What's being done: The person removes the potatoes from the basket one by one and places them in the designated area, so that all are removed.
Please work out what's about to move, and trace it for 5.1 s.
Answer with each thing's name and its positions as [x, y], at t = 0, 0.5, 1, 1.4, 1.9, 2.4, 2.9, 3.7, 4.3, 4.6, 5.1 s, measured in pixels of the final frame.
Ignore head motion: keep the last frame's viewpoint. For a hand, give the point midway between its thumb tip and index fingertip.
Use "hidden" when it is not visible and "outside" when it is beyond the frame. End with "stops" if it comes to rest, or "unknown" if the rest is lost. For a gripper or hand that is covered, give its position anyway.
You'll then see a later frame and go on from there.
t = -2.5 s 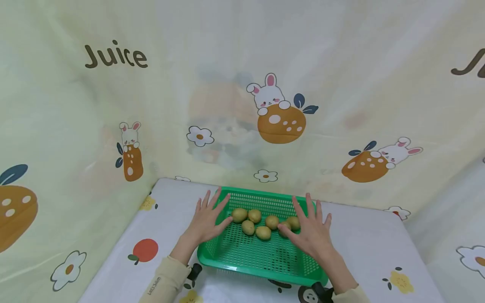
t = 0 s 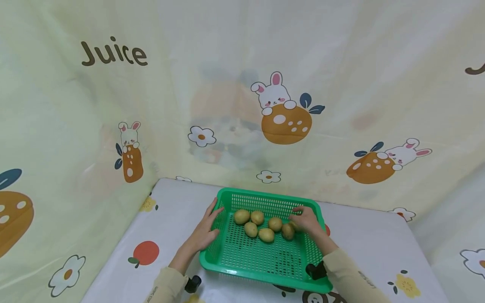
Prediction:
small yellow potato: [295, 224] [294, 224] [289, 224] [289, 225] [289, 224] [292, 213] [310, 203] [340, 213] [337, 227] [336, 230] [337, 232]
right hand: [299, 212] [300, 215] [300, 218] [297, 218] [298, 217] [302, 208] [321, 198] [348, 210] [348, 222] [346, 226] [345, 228]

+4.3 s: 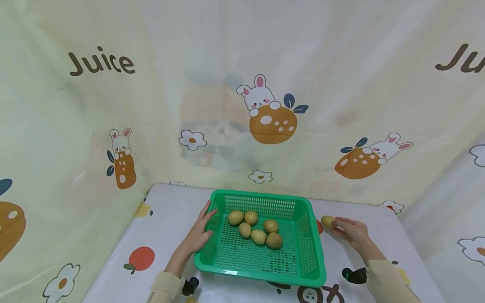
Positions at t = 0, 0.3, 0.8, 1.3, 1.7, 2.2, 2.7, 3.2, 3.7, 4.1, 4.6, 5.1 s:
right hand: [339, 218] [337, 222] [337, 223] [340, 219] [338, 204] [318, 191] [293, 196] [284, 210] [281, 217] [280, 216] [279, 216] [282, 211]

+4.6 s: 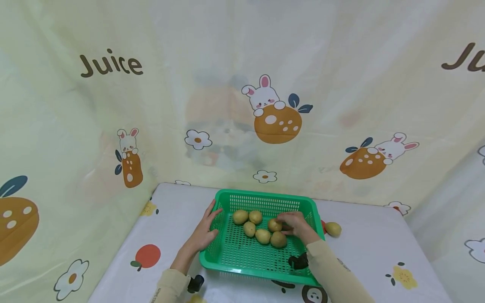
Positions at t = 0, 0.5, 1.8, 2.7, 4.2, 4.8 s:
round yellow potato: [275, 225] [278, 221] [285, 209] [296, 204] [331, 213] [336, 223]
right hand: [284, 216] [287, 211] [295, 200] [307, 196] [342, 206] [348, 216]

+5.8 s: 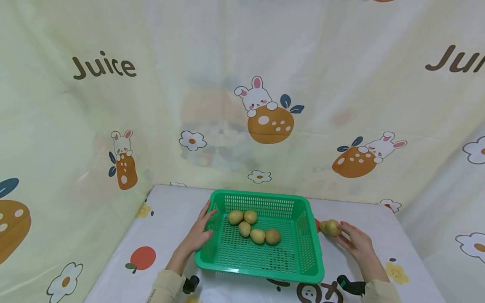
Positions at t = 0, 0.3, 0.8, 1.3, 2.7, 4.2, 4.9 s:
round yellow potato: [333, 228] [337, 230] [339, 238] [337, 241] stops
right hand: [344, 220] [348, 221] [350, 228] [348, 231] [328, 206] [285, 210] [283, 220]

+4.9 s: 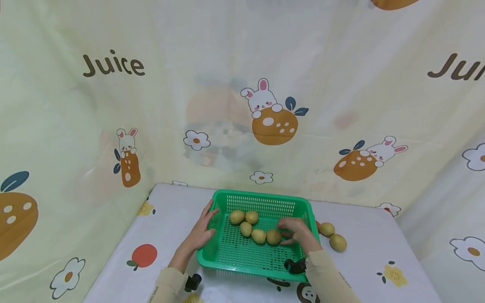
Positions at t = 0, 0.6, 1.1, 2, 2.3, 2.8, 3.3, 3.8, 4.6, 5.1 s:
darker brownish potato: [274, 237] [273, 237] [275, 232] [280, 220] [285, 216] [294, 208] [310, 211] [325, 220] [341, 239] [343, 249]
right hand: [284, 221] [281, 224] [284, 220] [289, 209] [294, 205] [303, 197] [319, 200] [335, 210] [352, 226] [352, 237]

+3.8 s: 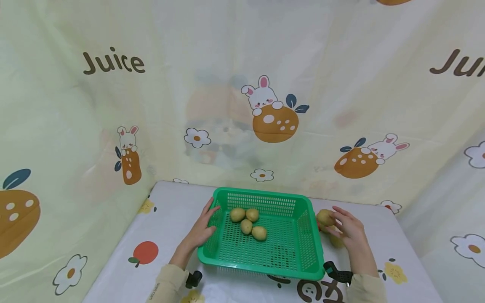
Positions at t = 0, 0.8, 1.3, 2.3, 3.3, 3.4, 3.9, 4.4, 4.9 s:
darker brownish potato: [326, 218] [342, 237] [343, 247] [338, 254] stops
right hand: [335, 208] [353, 224] [352, 234] [347, 242] [351, 230] [348, 226] [330, 209] [304, 204] [287, 207]

